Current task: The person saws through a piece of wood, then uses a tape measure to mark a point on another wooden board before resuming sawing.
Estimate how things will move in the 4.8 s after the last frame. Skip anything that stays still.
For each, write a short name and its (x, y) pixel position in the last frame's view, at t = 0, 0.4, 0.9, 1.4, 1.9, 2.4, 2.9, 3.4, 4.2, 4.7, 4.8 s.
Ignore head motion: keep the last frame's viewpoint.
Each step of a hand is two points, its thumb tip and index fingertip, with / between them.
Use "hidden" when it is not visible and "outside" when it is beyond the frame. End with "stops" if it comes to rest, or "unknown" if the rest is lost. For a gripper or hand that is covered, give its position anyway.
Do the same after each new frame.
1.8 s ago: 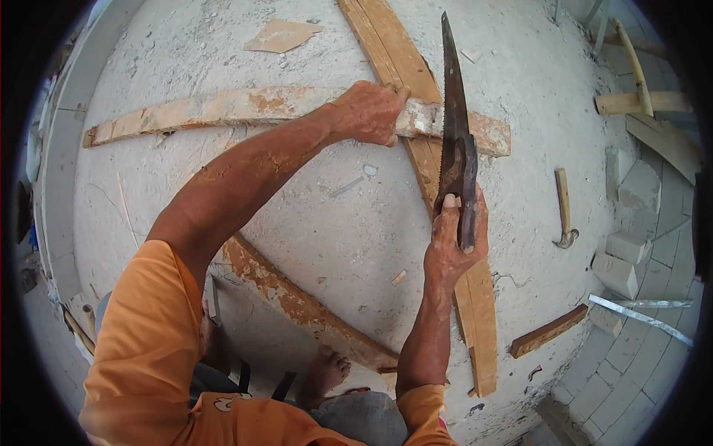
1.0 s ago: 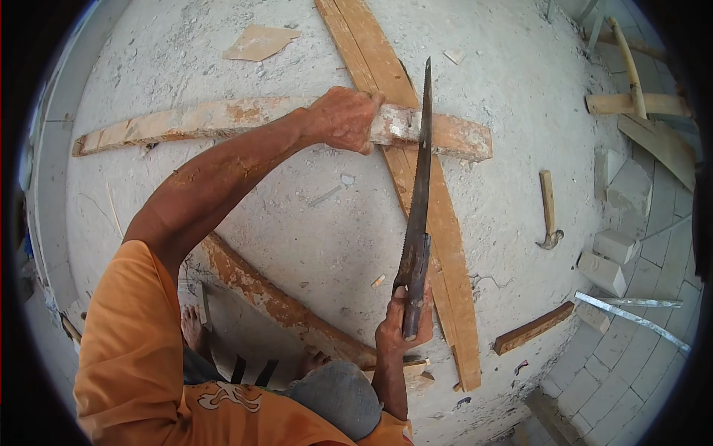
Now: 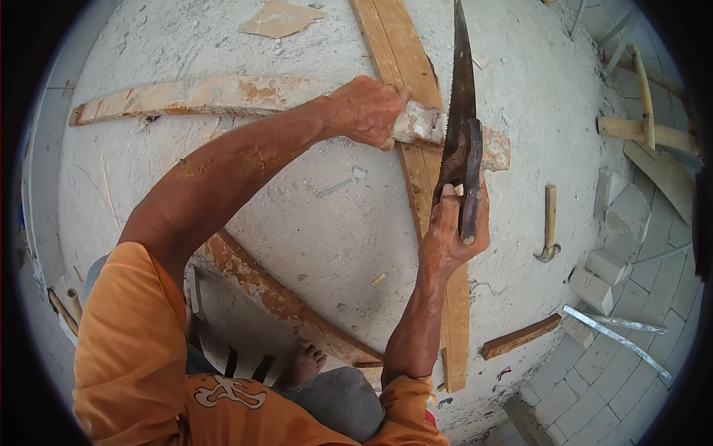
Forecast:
hand saw with dark handle: (462, 117) (465, 116) (441, 181) (444, 212) (469, 131) (444, 184) (444, 206) (461, 129) (457, 205) (477, 114) (471, 109)
right hand: (449, 189)/(471, 172) (453, 186)/(474, 171) (420, 258)/(441, 244) (421, 287)/(448, 274) (453, 205)/(477, 190) (425, 258)/(446, 241) (422, 280)/(442, 262) (448, 217)/(466, 198) (442, 290)/(466, 275) (463, 173)/(486, 154) (460, 169)/(480, 150)

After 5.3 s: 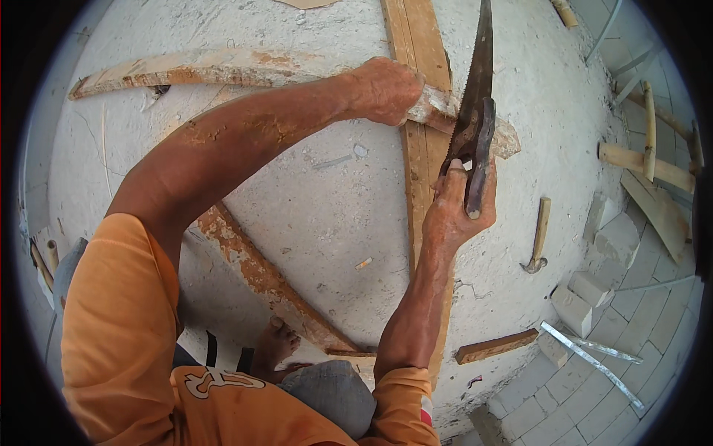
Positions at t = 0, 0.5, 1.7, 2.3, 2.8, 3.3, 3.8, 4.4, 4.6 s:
hand saw with dark handle: (476, 100) (446, 176) (470, 116) (484, 89) (473, 104) (444, 184) (472, 108) (450, 167) (437, 165)
long wooden beam with white cement stains: (290, 67) (287, 68) (302, 52) (308, 57) (302, 56) (298, 59) (298, 51) (286, 52) (286, 53)
left hand: (398, 113)/(400, 85) (389, 96)/(393, 79) (393, 90)/(399, 73) (393, 94)/(398, 77) (392, 93)/(398, 77) (383, 97)/(387, 81) (393, 94)/(400, 75) (387, 84)/(392, 66) (380, 88)/(387, 73)
right hand: (454, 173)/(475, 157) (431, 230)/(448, 209) (438, 204)/(462, 187) (450, 194)/(468, 177) (450, 182)/(467, 165) (427, 231)/(449, 210) (446, 195)/(460, 183) (428, 222)/(451, 206) (415, 226)/(438, 211)

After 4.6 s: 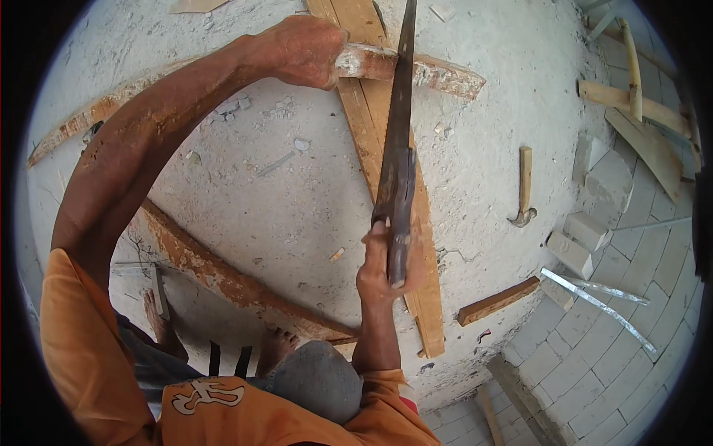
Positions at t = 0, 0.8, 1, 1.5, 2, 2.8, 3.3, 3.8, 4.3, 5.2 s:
hand saw with dark handle: (397, 143) (392, 194) (418, 62) (419, 49) (412, 150) (424, 66) (420, 85) (408, 118) (423, 61) (384, 183)
long wooden beam with white cement stains: (203, 60) (198, 57) (189, 54) (212, 55) (226, 48) (231, 41) (242, 41) (230, 39) (246, 34) (234, 52)
left hand: (318, 65)/(322, 46) (319, 63)/(323, 41) (325, 58)/(328, 34) (352, 68)/(357, 23) (367, 62)/(364, 32) (365, 49)/(364, 21) (361, 55)/(365, 25) (358, 53)/(360, 24) (369, 52)/(371, 25) (344, 60)/(353, 28)
right hand: (382, 218)/(405, 196) (383, 253)/(398, 236) (412, 152)/(434, 124) (413, 126)/(427, 99) (396, 235)/(420, 211) (416, 138)/(438, 108) (389, 182)/(419, 155) (398, 166)/(422, 147) (402, 163)/(426, 138) (375, 195)/(404, 172)

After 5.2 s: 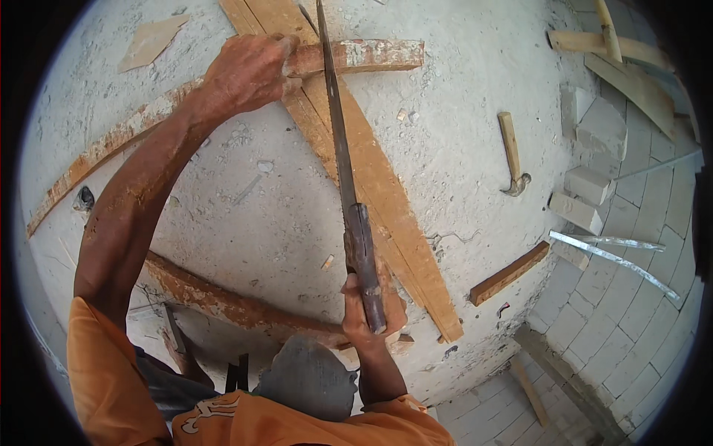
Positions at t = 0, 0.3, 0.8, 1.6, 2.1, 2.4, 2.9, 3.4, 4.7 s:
hand saw with dark handle: (348, 190) (341, 152) (343, 144) (355, 107) (350, 119) (456, 244) (401, 235) (365, 121) (354, 149)
long wooden beam with white cement stains: (184, 96) (167, 92) (153, 89) (160, 96) (145, 93) (108, 120) (147, 134) (149, 111) (165, 95)
left hand: (291, 71)/(291, 38) (287, 68)/(288, 30) (296, 73)/(292, 30) (295, 67)/(290, 19) (297, 48)/(265, 23) (304, 42)/(289, 6) (309, 106)/(298, 31) (275, 106)/(277, 42) (265, 87)/(276, 42)
right hand: (342, 204)/(365, 175) (345, 220)/(368, 189) (353, 209)/(380, 178) (344, 198)/(369, 174) (351, 207)/(382, 177) (416, 340)/(417, 323) (384, 312)/(409, 294) (358, 217)/(382, 193) (354, 238)/(372, 213)

